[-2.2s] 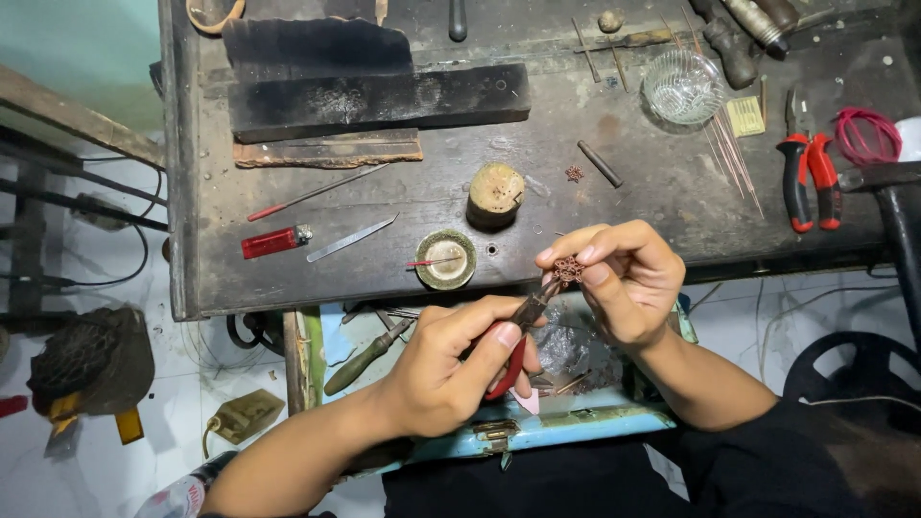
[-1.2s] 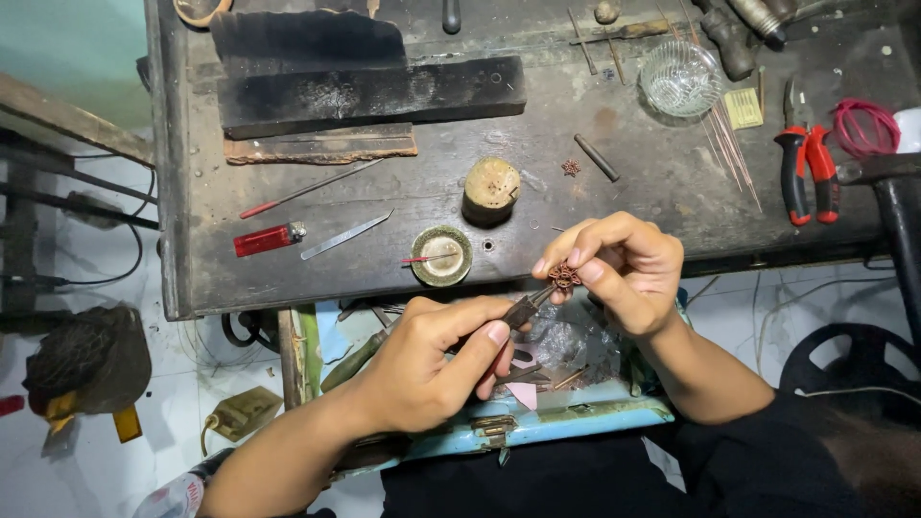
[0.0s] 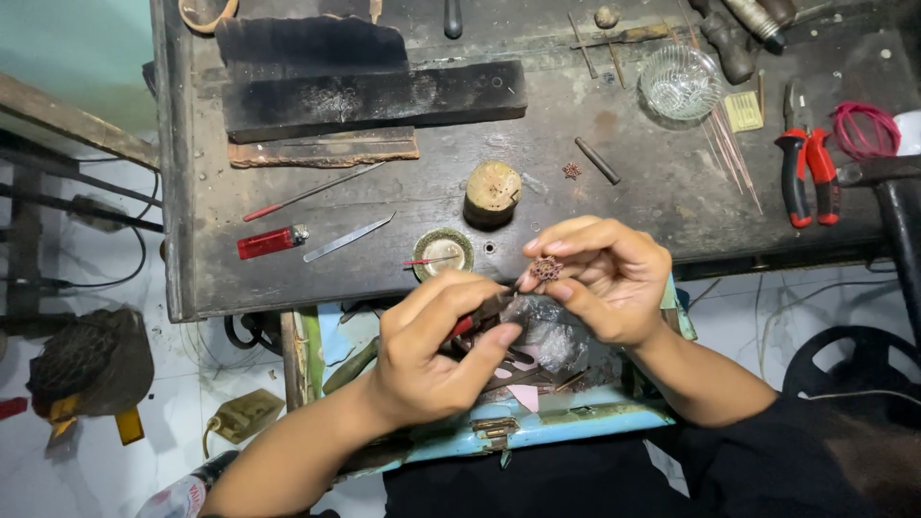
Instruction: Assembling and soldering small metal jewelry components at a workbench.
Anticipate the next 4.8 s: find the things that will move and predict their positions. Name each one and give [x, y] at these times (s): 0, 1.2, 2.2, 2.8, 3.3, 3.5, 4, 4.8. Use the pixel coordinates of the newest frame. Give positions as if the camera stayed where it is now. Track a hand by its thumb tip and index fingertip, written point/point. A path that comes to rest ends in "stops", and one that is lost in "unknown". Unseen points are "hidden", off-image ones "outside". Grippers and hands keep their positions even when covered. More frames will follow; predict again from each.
copper filigree jewelry piece: [544, 269] [520, 303] [544, 262] stops
small red-handled needle-nose pliers: [475, 318] [474, 329] [472, 295] [473, 307] stops
left hand: [511, 323]/[503, 299] [471, 299]/[510, 316] [491, 295]/[515, 295] [482, 309]/[518, 284] [477, 308]/[515, 286] [478, 305]/[516, 283] [476, 312]/[514, 293] [479, 309]/[515, 293]
right hand: [548, 287]/[553, 255] [515, 316]/[522, 297] [531, 279]/[549, 252] [534, 273]/[542, 253] [539, 271]/[542, 256] [540, 272]/[539, 258] [541, 274]/[543, 254] [549, 272]/[537, 254]

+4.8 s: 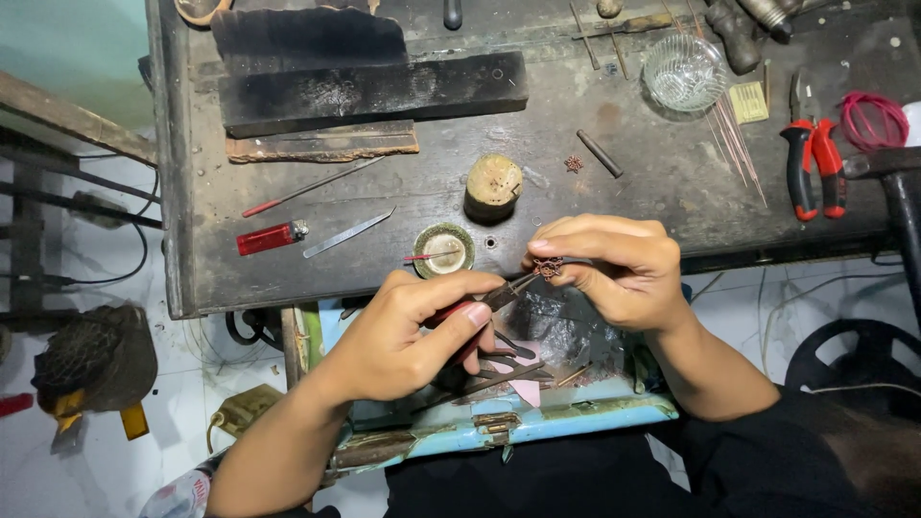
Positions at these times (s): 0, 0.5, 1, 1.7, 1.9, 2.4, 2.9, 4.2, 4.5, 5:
copper filigree jewelry piece: [547, 266] [546, 265] [529, 299] [529, 306] [529, 306] [535, 291] [537, 280] [517, 239] [514, 255] [515, 268]
small red-handled needle-nose pliers: [473, 309] [474, 312] [455, 312] [462, 324] [462, 323] [457, 308] hidden [494, 362] stops
left hand: [480, 309]/[517, 292] [476, 310]/[516, 300] [513, 307]/[503, 286] [517, 303]/[514, 300] [515, 304]/[512, 298] [490, 315]/[493, 278] [502, 387]/[529, 377] [408, 269]/[407, 254] [403, 265]/[408, 252] [401, 259]/[408, 254]
right hand: [551, 271]/[539, 253] [550, 272]/[536, 251] [533, 315]/[528, 287] [529, 323]/[527, 293] [525, 322]/[526, 294] [526, 306]/[543, 280] [526, 295]/[542, 267] [515, 255]/[518, 225] [511, 273]/[518, 245] [504, 283]/[515, 253]

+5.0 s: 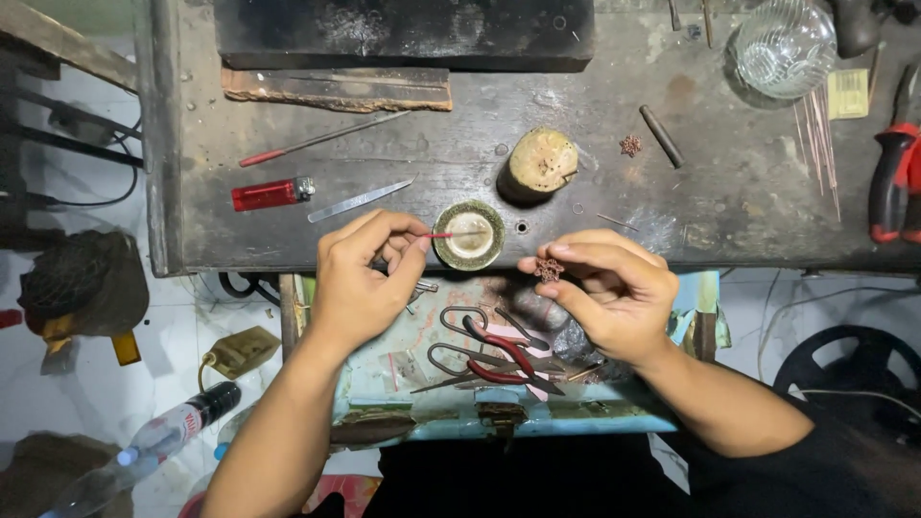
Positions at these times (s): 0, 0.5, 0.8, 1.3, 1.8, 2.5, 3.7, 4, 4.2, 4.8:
copper filigree jewelry piece: [548, 269] [526, 249] [522, 244] [523, 244] [522, 242] [522, 243] [523, 241] [523, 243] [524, 244] [524, 255]
thin red-handled applicator pick: [452, 235] [447, 233] [445, 229] [443, 233] [440, 227] [446, 229] [452, 230] [453, 231] [455, 233] [478, 254]
left hand: [417, 240]/[425, 235] [418, 236]/[424, 238] [418, 234]/[423, 236] [420, 245]/[418, 244] [420, 232]/[429, 225] [422, 230]/[428, 222] [430, 232]/[439, 230] [431, 233]/[440, 231] [433, 236]/[439, 234] [458, 255]/[466, 253]
right hand: [533, 284]/[551, 252] [521, 264]/[535, 231] [517, 259]/[531, 227] [515, 258]/[529, 226] [518, 258]/[532, 226] [519, 256]/[533, 224] [520, 257]/[533, 225] [518, 257]/[532, 225] [521, 258]/[534, 226] [518, 268]/[537, 240]

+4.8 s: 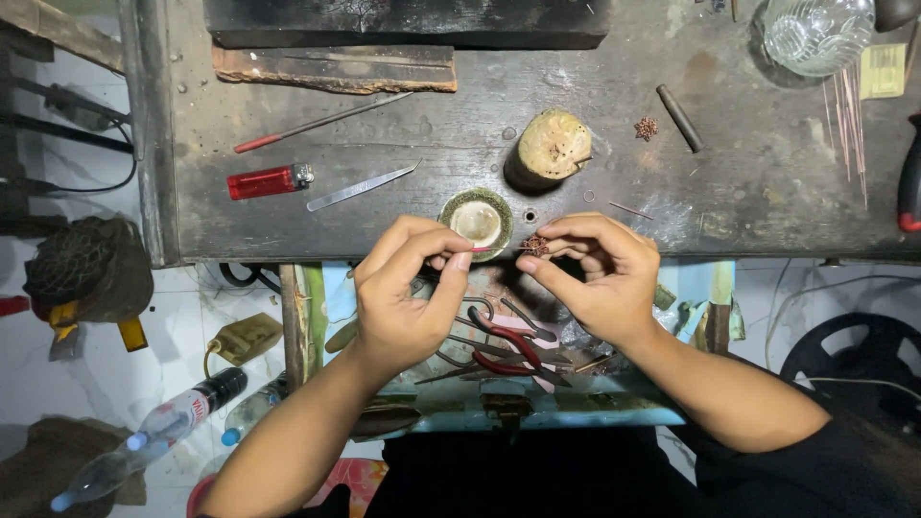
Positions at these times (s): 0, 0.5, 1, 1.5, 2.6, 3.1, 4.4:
thin red-handled applicator pick: [485, 250] [486, 251] [487, 250] [486, 250] [486, 251] [461, 224] [485, 252]
left hand: [463, 247]/[472, 245] [466, 250]/[475, 247] [465, 250]/[474, 247] [464, 248]/[472, 248] [462, 247]/[470, 248] [435, 226]/[442, 226] [465, 250]/[473, 249]

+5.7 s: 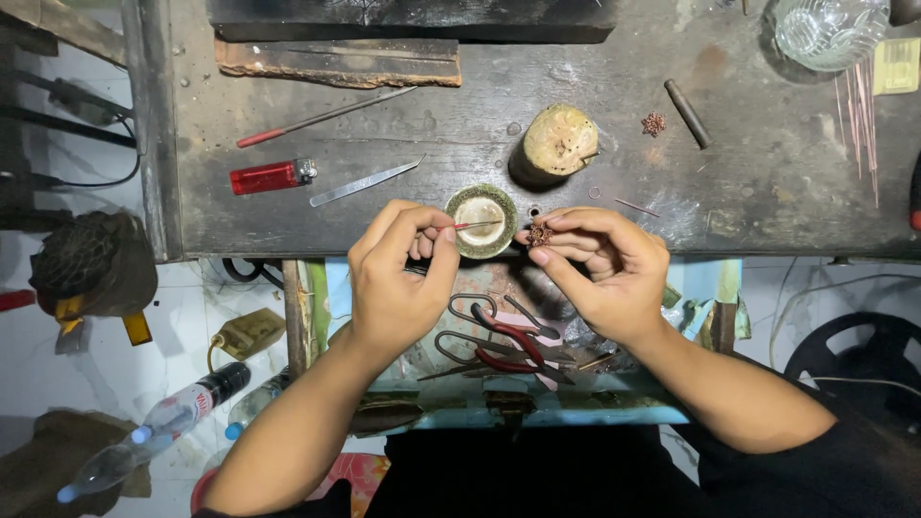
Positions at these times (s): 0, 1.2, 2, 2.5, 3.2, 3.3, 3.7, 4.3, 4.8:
thin red-handled applicator pick: [469, 226] [476, 242] [484, 246] [484, 247] [486, 249] [486, 249] [486, 249] [463, 223] [464, 226]
left hand: [441, 226]/[448, 226] [455, 240]/[461, 238] [464, 244]/[470, 245] [465, 245]/[470, 245] [465, 246]/[472, 246] [466, 246]/[471, 247] [466, 246]/[472, 244] [438, 224]/[444, 223] [441, 226]/[448, 227]

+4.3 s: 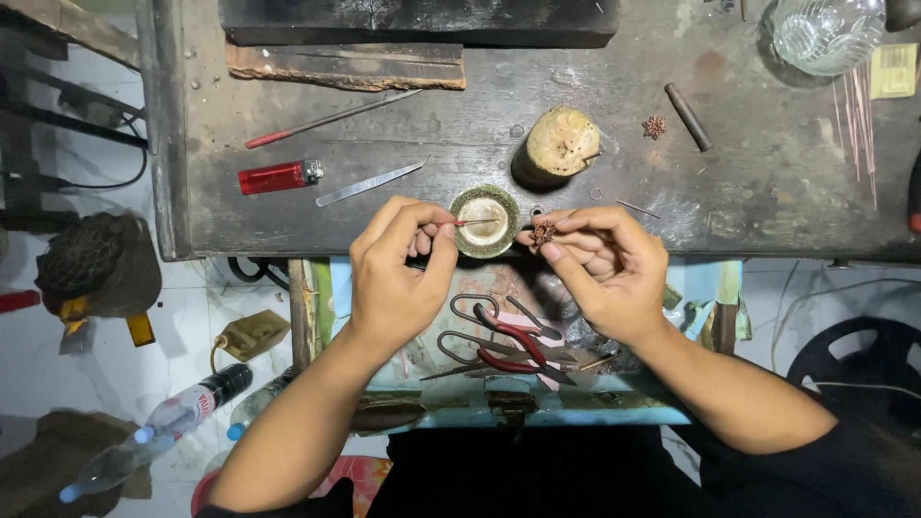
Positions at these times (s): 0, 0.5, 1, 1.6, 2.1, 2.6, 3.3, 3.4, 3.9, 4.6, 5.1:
thin red-handled applicator pick: [466, 223] [468, 226] [469, 227] [485, 242] [487, 246] [488, 246] [489, 246] [489, 246] [489, 247] [466, 223] [466, 220]
left hand: [441, 224]/[448, 223] [445, 226]/[452, 226] [445, 227]/[452, 227] [463, 240]/[468, 238] [468, 244]/[473, 242] [470, 245]/[475, 242] [470, 245]/[475, 242] [470, 245]/[476, 242] [470, 245]/[475, 242] [443, 225]/[449, 224] [442, 224]/[449, 221]

